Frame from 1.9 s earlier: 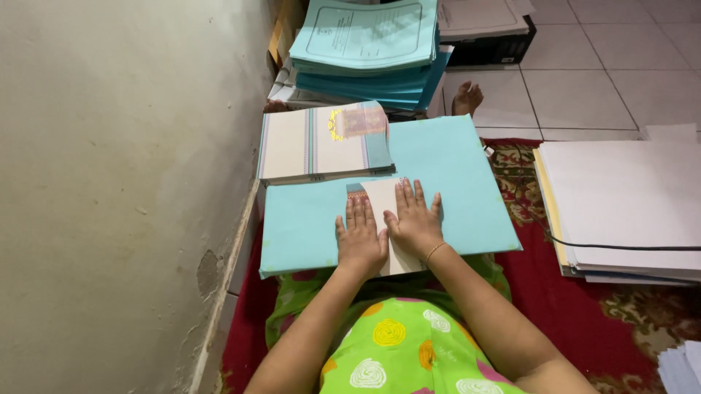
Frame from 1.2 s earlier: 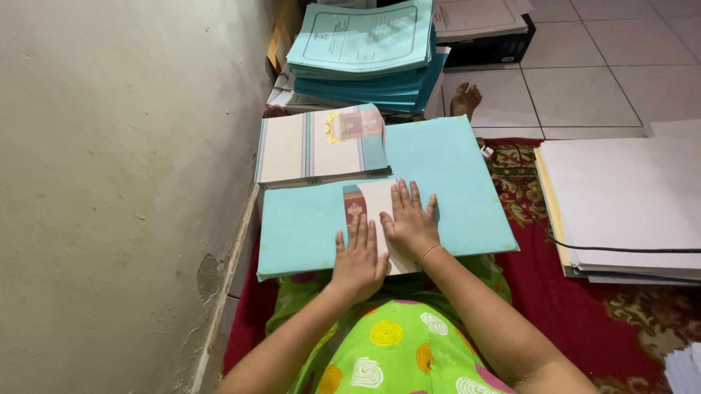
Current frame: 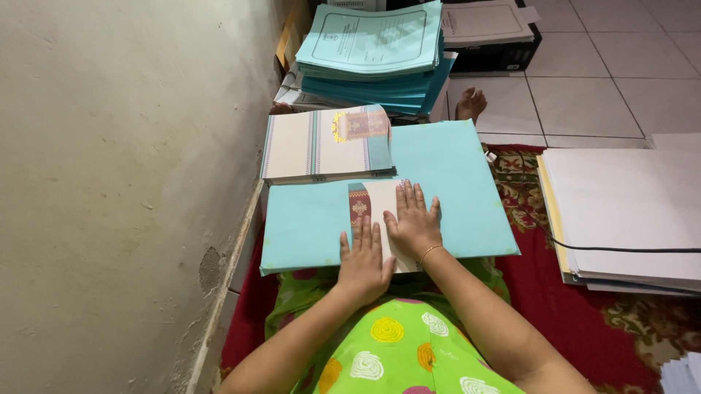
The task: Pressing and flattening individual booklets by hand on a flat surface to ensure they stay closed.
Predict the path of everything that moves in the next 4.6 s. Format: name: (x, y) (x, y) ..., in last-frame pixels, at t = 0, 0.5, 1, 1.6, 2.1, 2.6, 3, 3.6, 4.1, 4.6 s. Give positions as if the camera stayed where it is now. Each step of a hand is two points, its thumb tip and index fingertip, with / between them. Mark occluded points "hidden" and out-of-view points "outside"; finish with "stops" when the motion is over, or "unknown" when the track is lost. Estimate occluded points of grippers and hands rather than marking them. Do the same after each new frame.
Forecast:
left hand: (396, 260)/(378, 226) (382, 219)/(364, 194) (378, 206)/(364, 184) (379, 211)/(364, 188) (380, 218)/(366, 192) (384, 295)/(371, 238) (414, 291)/(381, 243) (388, 222)/(373, 199) (373, 222)/(354, 200) (379, 222)/(362, 200)
right hand: (384, 210)/(397, 188) (386, 211)/(398, 189) (386, 211)/(398, 189) (386, 211)/(398, 189) (386, 210)/(397, 189) (397, 202)/(399, 190) (404, 250)/(402, 236) (392, 222)/(395, 201) (406, 217)/(424, 195) (395, 220)/(407, 197)

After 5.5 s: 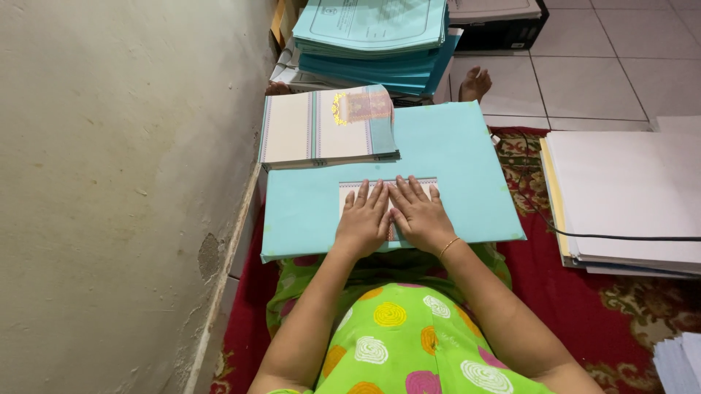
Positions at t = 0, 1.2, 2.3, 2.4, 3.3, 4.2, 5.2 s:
left hand: (391, 214)/(386, 189) (383, 249)/(368, 208) (389, 210)/(388, 181) (387, 215)/(385, 184) (392, 213)/(387, 188) (387, 214)/(382, 187) (381, 205)/(352, 182)
right hand: (390, 210)/(390, 187) (416, 248)/(419, 216) (387, 202)/(390, 179) (385, 208)/(389, 185) (397, 208)/(401, 183) (385, 214)/(385, 191) (387, 207)/(393, 184)

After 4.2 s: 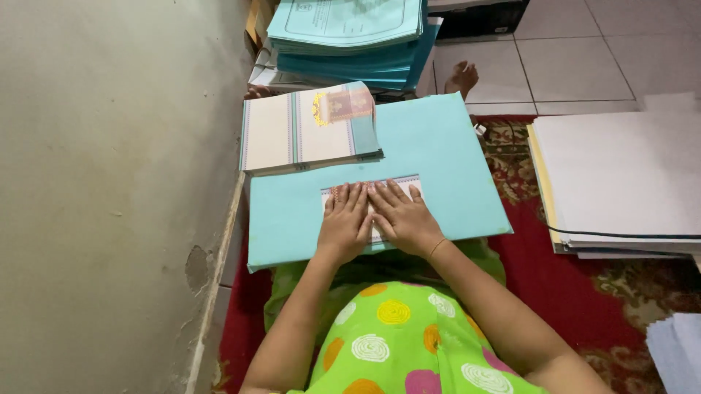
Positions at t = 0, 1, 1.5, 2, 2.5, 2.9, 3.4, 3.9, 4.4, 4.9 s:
cream and teal invitation card: (373, 213) (372, 214) (378, 214) (377, 214) (376, 217) (375, 217) (378, 218) (377, 218) (423, 197) (450, 139)
left hand: (372, 216)/(366, 189) (366, 208)/(336, 186) (366, 207)/(328, 188) (367, 208)/(327, 190) (369, 213)/(349, 188) (370, 215)/(348, 188) (363, 211)/(344, 188) (378, 226)/(373, 197) (412, 241)/(388, 206) (443, 162)/(432, 144)
right hand: (369, 217)/(369, 193) (371, 210)/(377, 185) (392, 196)/(412, 173) (393, 196)/(414, 172) (378, 215)/(380, 190) (379, 213)/(381, 188) (370, 239)/(365, 211) (387, 217)/(386, 191) (434, 200)/(447, 177) (447, 177)/(448, 158)

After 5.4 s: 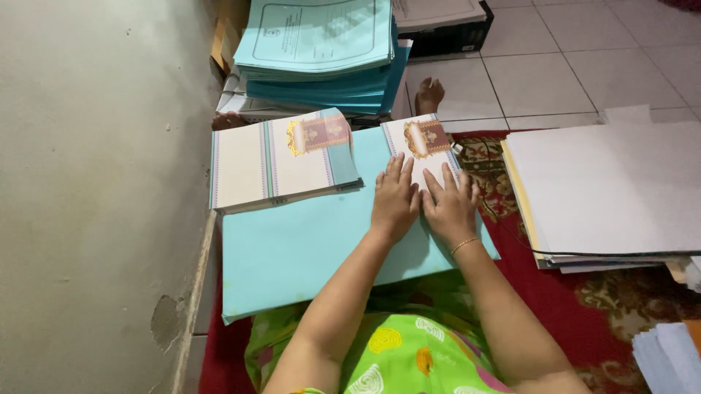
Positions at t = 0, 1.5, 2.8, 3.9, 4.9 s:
cream and teal invitation card: (283, 158) (306, 219) (324, 260) stops
left hand: (417, 189)/(411, 159) (301, 261)/(309, 255) (338, 258)/(312, 231) stops
right hand: (424, 194)/(424, 173) (390, 238)/(383, 234) (379, 305)/(383, 258) (343, 236)/(361, 199) (348, 252)/(361, 213)

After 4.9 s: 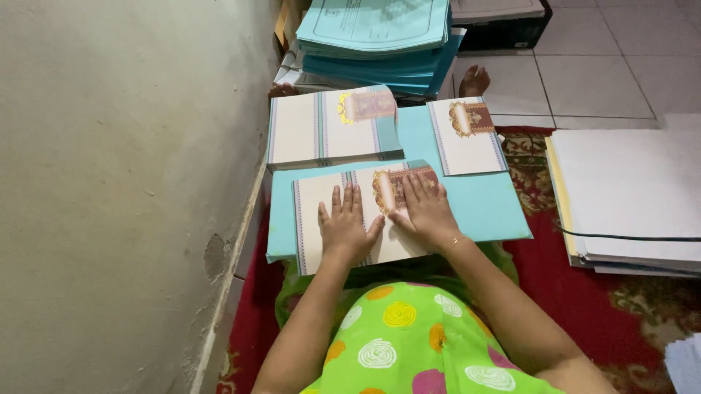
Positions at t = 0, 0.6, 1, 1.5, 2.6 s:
left hand: (382, 213)/(358, 188) (382, 214)/(357, 188) (382, 215)/(358, 189) (397, 287)/(414, 247) (394, 221)/(368, 196)
right hand: (387, 212)/(402, 181) (386, 194)/(401, 165) (397, 250)/(405, 213) (389, 195)/(405, 168) (394, 192)/(405, 168)

